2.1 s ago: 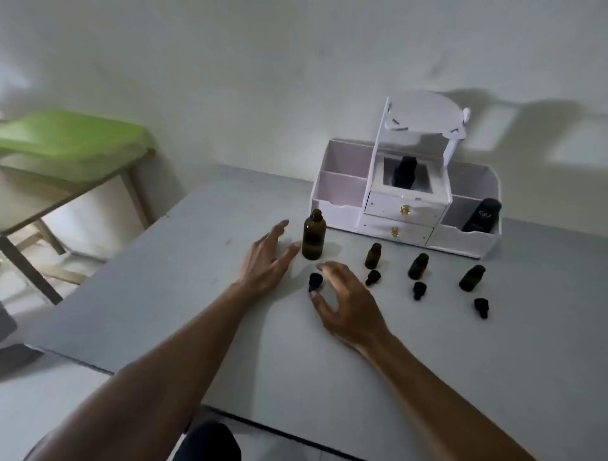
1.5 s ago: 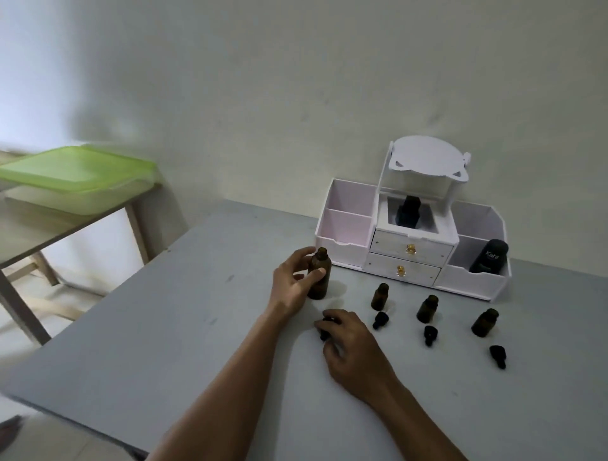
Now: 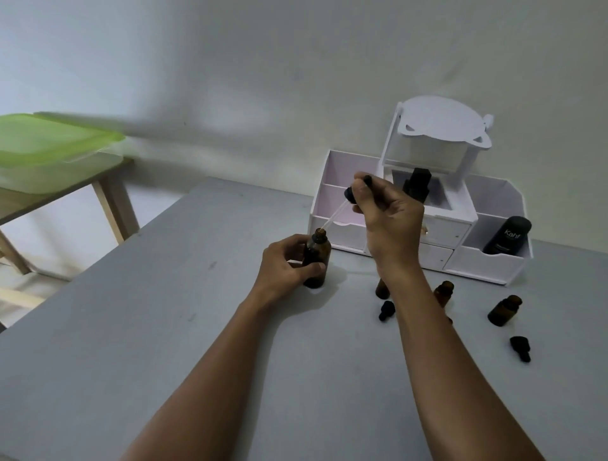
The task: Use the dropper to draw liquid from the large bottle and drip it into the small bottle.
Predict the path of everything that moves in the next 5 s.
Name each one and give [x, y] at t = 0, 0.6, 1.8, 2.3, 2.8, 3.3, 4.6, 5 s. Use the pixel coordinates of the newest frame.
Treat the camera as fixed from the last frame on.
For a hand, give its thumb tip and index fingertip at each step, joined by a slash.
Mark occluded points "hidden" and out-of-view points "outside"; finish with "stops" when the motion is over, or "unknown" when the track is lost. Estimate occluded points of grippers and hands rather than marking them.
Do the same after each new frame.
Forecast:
large dropper with black cap: [353, 193] [320, 232] [323, 217] [404, 170] [435, 211] [426, 221] [434, 210] [436, 186]
left hand: [320, 266]/[320, 242] [313, 273]/[315, 248] [310, 275]/[315, 248] [328, 238]/[318, 228] [392, 287]/[379, 254] [388, 290]/[389, 269] [390, 289]/[382, 258] [343, 248]/[342, 241]
right hand: [357, 184]/[360, 173] [319, 216]/[318, 214] [321, 206]/[321, 206] [411, 152]/[405, 153] [435, 196]/[438, 192] [423, 205]/[426, 203] [436, 192]/[436, 191] [444, 167]/[446, 166]

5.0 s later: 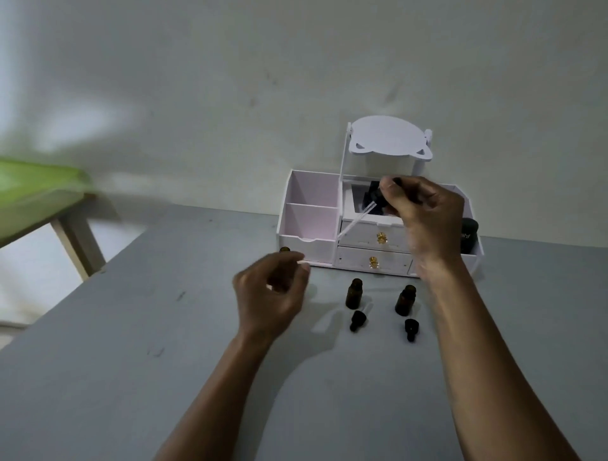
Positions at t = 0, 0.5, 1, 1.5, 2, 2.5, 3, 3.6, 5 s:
large dropper with black cap: [379, 199] [320, 206] [294, 225] [286, 253] [285, 253] [289, 228] [378, 202] [384, 227] [382, 222]
left hand: [303, 264]/[302, 258] [279, 285]/[275, 255] [281, 290]/[282, 263] [281, 289]/[282, 264] [280, 291]/[281, 264] [279, 292]/[281, 264] [322, 272]/[319, 258] [363, 299]/[352, 275] [354, 296]/[345, 267]
right hand: [384, 181]/[385, 180] [322, 194]/[320, 194] [292, 214]/[291, 211] [282, 240]/[282, 240] [281, 240]/[282, 243] [286, 216]/[286, 215] [380, 186]/[378, 185] [382, 215]/[382, 212] [380, 207]/[380, 205]

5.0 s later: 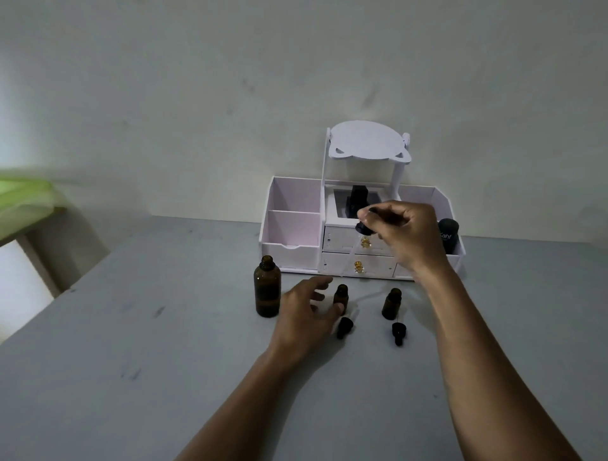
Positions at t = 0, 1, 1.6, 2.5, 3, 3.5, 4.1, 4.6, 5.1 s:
large dropper with black cap: [365, 226] [295, 216] [269, 262] [271, 231] [352, 195] [365, 231] [356, 238] [356, 241] [358, 228]
left hand: [340, 302]/[330, 273] [268, 299]/[267, 274] [267, 298]/[267, 274] [267, 299]/[267, 273] [315, 276]/[309, 268] [349, 303]/[331, 274] [341, 306]/[336, 285] [340, 306]/[334, 283] [340, 305]/[327, 272]
right hand: [362, 211]/[362, 209] [295, 201]/[294, 203] [262, 248]/[261, 252] [265, 217]/[265, 221] [351, 176]/[351, 176] [360, 217]/[361, 212] [351, 223]/[353, 222] [351, 226]/[353, 226] [352, 214]/[353, 211]

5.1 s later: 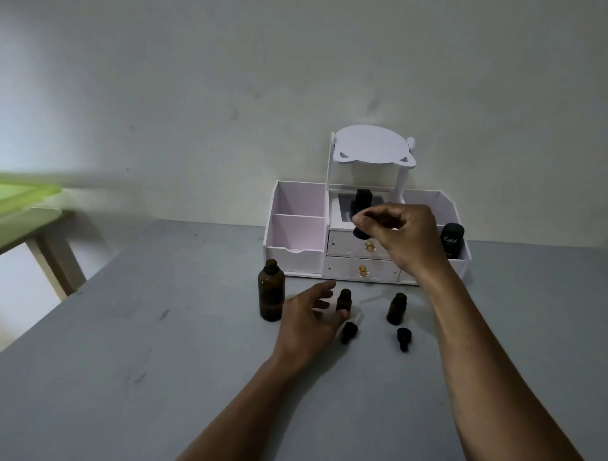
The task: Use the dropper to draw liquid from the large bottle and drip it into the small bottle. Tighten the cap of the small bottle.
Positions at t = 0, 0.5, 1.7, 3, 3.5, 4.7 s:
large dropper with black cap: [362, 232] [320, 219] [293, 220] [273, 261] stops
small black dropper cap: [349, 332] [349, 332] [349, 332] [350, 334] [362, 271] [347, 287]
left hand: [345, 309]/[332, 275] [265, 276]/[252, 250] [272, 303]/[270, 272] [334, 306]/[331, 282] [347, 312]/[343, 287] [346, 311]/[347, 292]
right hand: [357, 217]/[357, 214] [325, 213]/[328, 202] [295, 216]/[300, 196] [360, 335]/[338, 333] [364, 273]/[367, 265] [345, 288]/[347, 275]

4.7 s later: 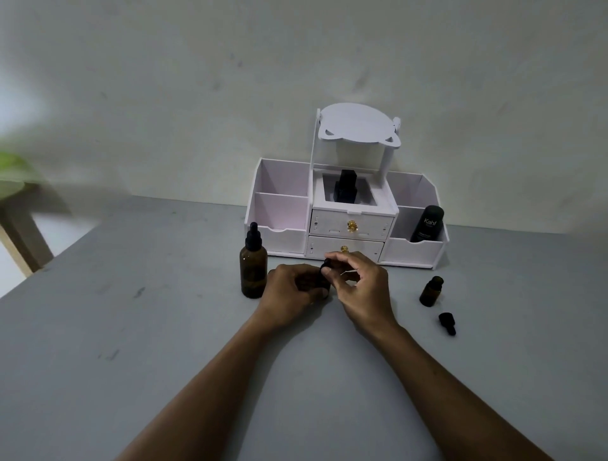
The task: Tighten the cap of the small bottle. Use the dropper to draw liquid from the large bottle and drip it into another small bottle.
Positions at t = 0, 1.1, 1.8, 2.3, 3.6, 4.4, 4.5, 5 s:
large dropper with black cap: [254, 239] [254, 239] [254, 239] [254, 239] [252, 241] [325, 152] [356, 160] [416, 211]
left hand: [326, 290]/[329, 270] [323, 290]/[332, 272] [324, 290]/[330, 271] [325, 293]/[322, 264] [256, 279]/[251, 255] [259, 246]/[240, 223] [287, 250]/[277, 237] [377, 290]/[361, 261]
right hand: [326, 267]/[329, 254] [326, 264]/[329, 250] [327, 266]/[329, 254] [323, 266]/[328, 250] [250, 228]/[249, 225] [327, 136]/[327, 127] [358, 144]/[356, 138] [412, 200]/[410, 198]

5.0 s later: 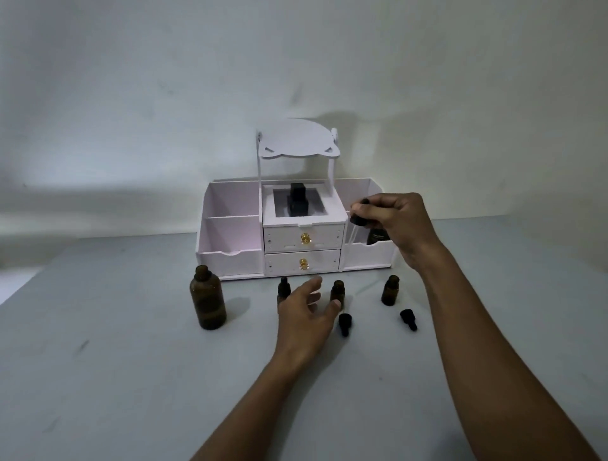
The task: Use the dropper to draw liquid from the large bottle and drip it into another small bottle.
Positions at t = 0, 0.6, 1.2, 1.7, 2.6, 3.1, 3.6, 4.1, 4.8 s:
large dropper with black cap: [360, 217] [353, 231] [352, 231] [330, 205] [222, 221] [203, 271] [205, 270] [202, 238] [354, 222]
left hand: [337, 300]/[320, 272] [342, 302]/[337, 281] [341, 301]/[335, 279] [301, 304]/[294, 277] [212, 309]/[207, 281] [212, 308]/[206, 282] [212, 308]/[206, 281] [212, 311]/[205, 280] [345, 298]/[327, 266]
right hand: [354, 206]/[353, 205] [349, 221]/[347, 218] [348, 220]/[347, 220] [327, 193]/[328, 187] [220, 212]/[219, 208] [198, 260]/[194, 257] [196, 257]/[198, 260] [197, 226]/[198, 223] [351, 211]/[350, 208]

